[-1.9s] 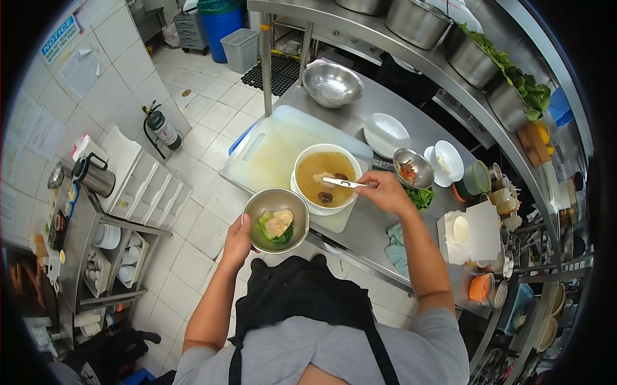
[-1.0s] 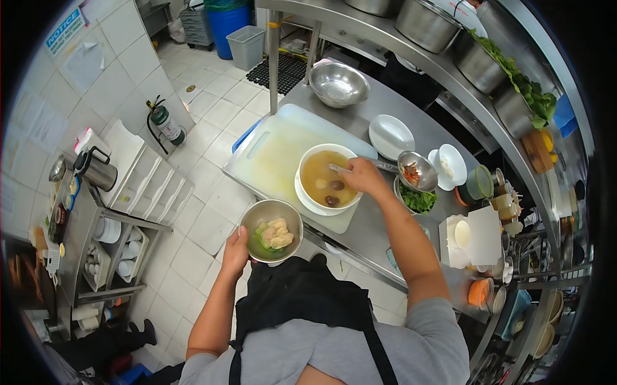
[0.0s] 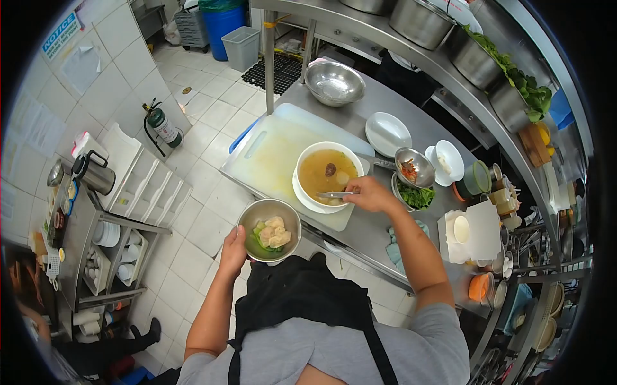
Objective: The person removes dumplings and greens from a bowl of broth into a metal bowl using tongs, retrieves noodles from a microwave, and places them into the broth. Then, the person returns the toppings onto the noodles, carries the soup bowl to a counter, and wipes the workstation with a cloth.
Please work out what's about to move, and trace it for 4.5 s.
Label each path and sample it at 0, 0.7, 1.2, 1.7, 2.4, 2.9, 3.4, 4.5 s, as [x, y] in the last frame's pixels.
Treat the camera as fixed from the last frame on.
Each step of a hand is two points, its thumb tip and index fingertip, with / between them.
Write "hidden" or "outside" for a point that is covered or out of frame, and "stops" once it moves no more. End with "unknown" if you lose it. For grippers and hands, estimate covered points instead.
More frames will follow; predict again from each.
small metal bowl: [269, 230] [282, 220] [281, 221] [268, 229] [270, 231] [267, 233] stops
metal tongs: [337, 194] [347, 189] [356, 164] [332, 181] [350, 188] [337, 192] [350, 192] [350, 192]
pale dumpling: hidden [322, 191] [272, 224] [272, 224] hidden hidden hidden hidden
left hand: [241, 222]/[253, 226] [252, 210]/[264, 217] [251, 210]/[263, 214] [240, 220]/[252, 223] [243, 222]/[255, 225] [239, 226]/[251, 228] stops
right hand: [346, 198]/[350, 193] [359, 196]/[360, 191] [362, 168]/[368, 166] [337, 182]/[340, 177] [360, 186]/[362, 182] [352, 192]/[357, 192] [358, 192]/[362, 187] [358, 189]/[362, 182]

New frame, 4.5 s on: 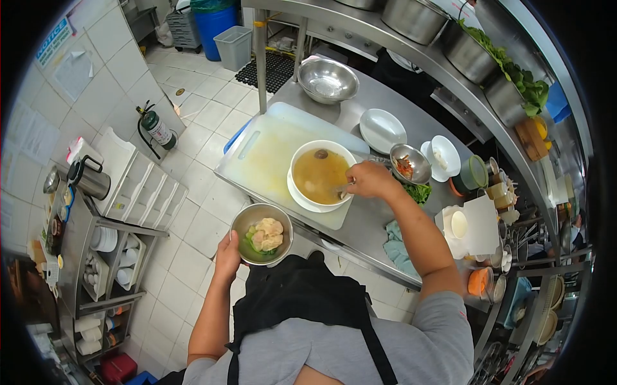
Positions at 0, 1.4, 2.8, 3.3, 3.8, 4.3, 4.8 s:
small metal bowl: [261, 234] [260, 232] [267, 204] [268, 149] stops
metal tongs: [345, 191] [323, 170] [307, 196] [367, 182] [388, 195] [358, 192] [333, 181]
left hand: [233, 227]/[246, 230] [231, 226]/[243, 228] [238, 196]/[250, 202] [249, 152]/[253, 156] [232, 222]/[234, 227] [200, 191]/[199, 195] [211, 206]/[211, 209]
right hand: [353, 187]/[356, 181] [329, 177]/[332, 167] [319, 204]/[318, 191] [368, 197]/[371, 191] [385, 207]/[388, 206] [356, 202]/[363, 202] [339, 188]/[345, 184]

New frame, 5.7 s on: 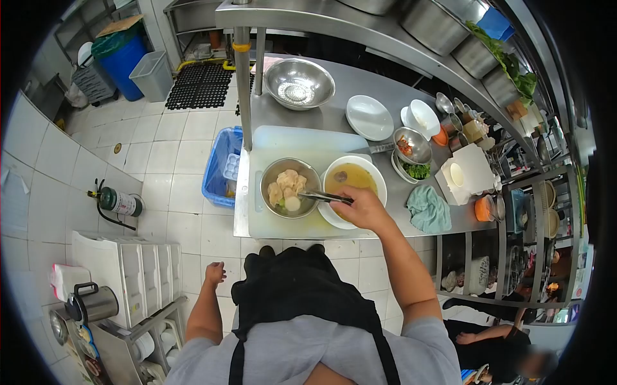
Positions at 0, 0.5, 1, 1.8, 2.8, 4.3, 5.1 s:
metal tongs: [326, 196] [381, 204] [370, 209] [331, 192] [367, 196] [387, 200] [359, 188]
dark mushroom: [340, 176] [340, 176] [340, 176] [340, 176] [340, 176] [370, 194] [342, 182]
left hand: [223, 260]/[222, 262] [219, 271]/[219, 274] [221, 259]/[221, 261] [222, 258]/[222, 260] unknown
right hand: [337, 203]/[338, 194] [390, 209]/[396, 204] [377, 213]/[379, 206] [343, 196]/[346, 188] [377, 200]/[382, 202] [394, 204]/[402, 205] [367, 193]/[370, 193]

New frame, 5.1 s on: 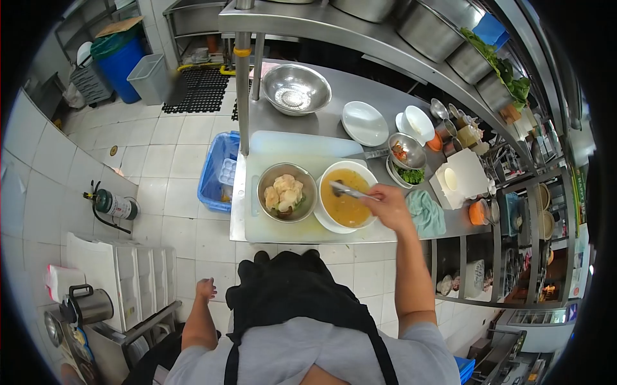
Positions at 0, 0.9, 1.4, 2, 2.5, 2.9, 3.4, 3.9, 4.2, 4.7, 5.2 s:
metal tongs: [354, 193] [378, 223] [367, 228] [365, 231] hidden hidden hidden hidden hidden hidden hidden
dark mushroom: [337, 188] [269, 209] [269, 209] hidden hidden hidden hidden hidden hidden hidden hidden
left hand: [212, 276]/[212, 279] [208, 262]/[207, 264] [222, 258]/[220, 260] [235, 273]/[232, 271] [324, 306]/[311, 307] [399, 322]/[387, 319] [409, 331]/[401, 327] outside unknown
right hand: [362, 198]/[365, 197] [374, 223]/[380, 224] [367, 227]/[375, 226] [380, 268]/[380, 270] [384, 352]/[381, 355] outside outside outside outside outside outside

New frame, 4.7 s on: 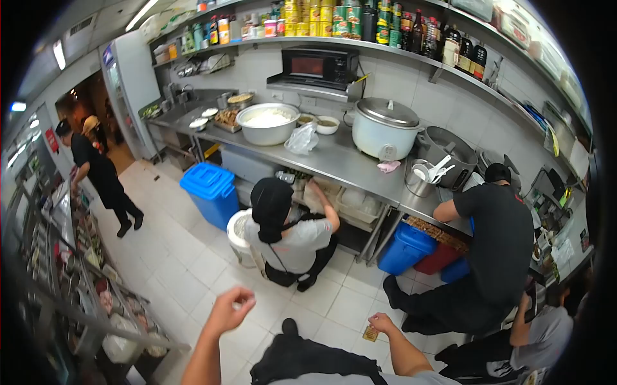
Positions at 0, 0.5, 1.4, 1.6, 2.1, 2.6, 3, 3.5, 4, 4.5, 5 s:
clear plastic bag of noodles: hidden hidden hidden hidden hidden hidden [323, 63] [323, 63] [314, 72] [321, 64] [360, 112]
black microwave door: [308, 66] [308, 66] [308, 66] [308, 66] [308, 66] [308, 65] [308, 64] [291, 66] stops
left hand: [252, 302]/[250, 293] [283, 182]/[283, 180] [343, 91]/[336, 93] [340, 78]/[335, 81] [340, 74]/[338, 81] [338, 84]/[326, 68] [323, 80]/[316, 66] [324, 73]/[320, 64] [313, 66]/[308, 65] [318, 51]/[319, 54] [354, 95]/[354, 100]
right hand: [368, 317]/[371, 318] [393, 275]/[393, 277] [407, 215]/[407, 216] [405, 201]/[405, 202] [394, 188]/[393, 190] [391, 188]/[392, 191] [391, 186]/[393, 189] [392, 199]/[394, 202] [393, 194]/[394, 197] [391, 188]/[391, 190] [388, 171]/[387, 173]

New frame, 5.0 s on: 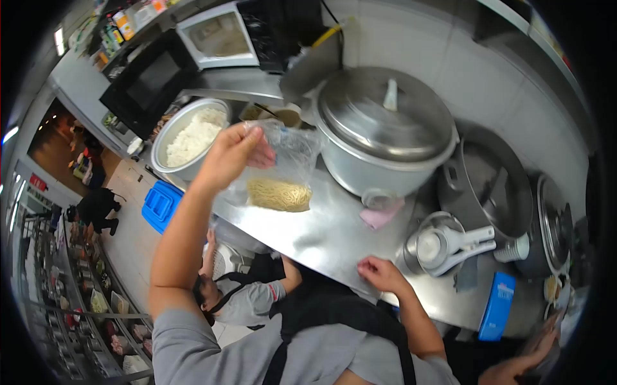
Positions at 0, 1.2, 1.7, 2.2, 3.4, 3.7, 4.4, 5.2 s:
clear plastic bag of noodles: [279, 183] [335, 247] [320, 247] [320, 239] outside hidden hidden hidden
left hand: [261, 128]/[266, 143] [337, 269]/[323, 231] [111, 111]/[105, 120] [120, 97]/[118, 109] outside outside unknown
right hand: [360, 268]/[360, 265] [382, 295]/[382, 293] [353, 277]/[353, 261] [364, 250]/[361, 252] outside unknown

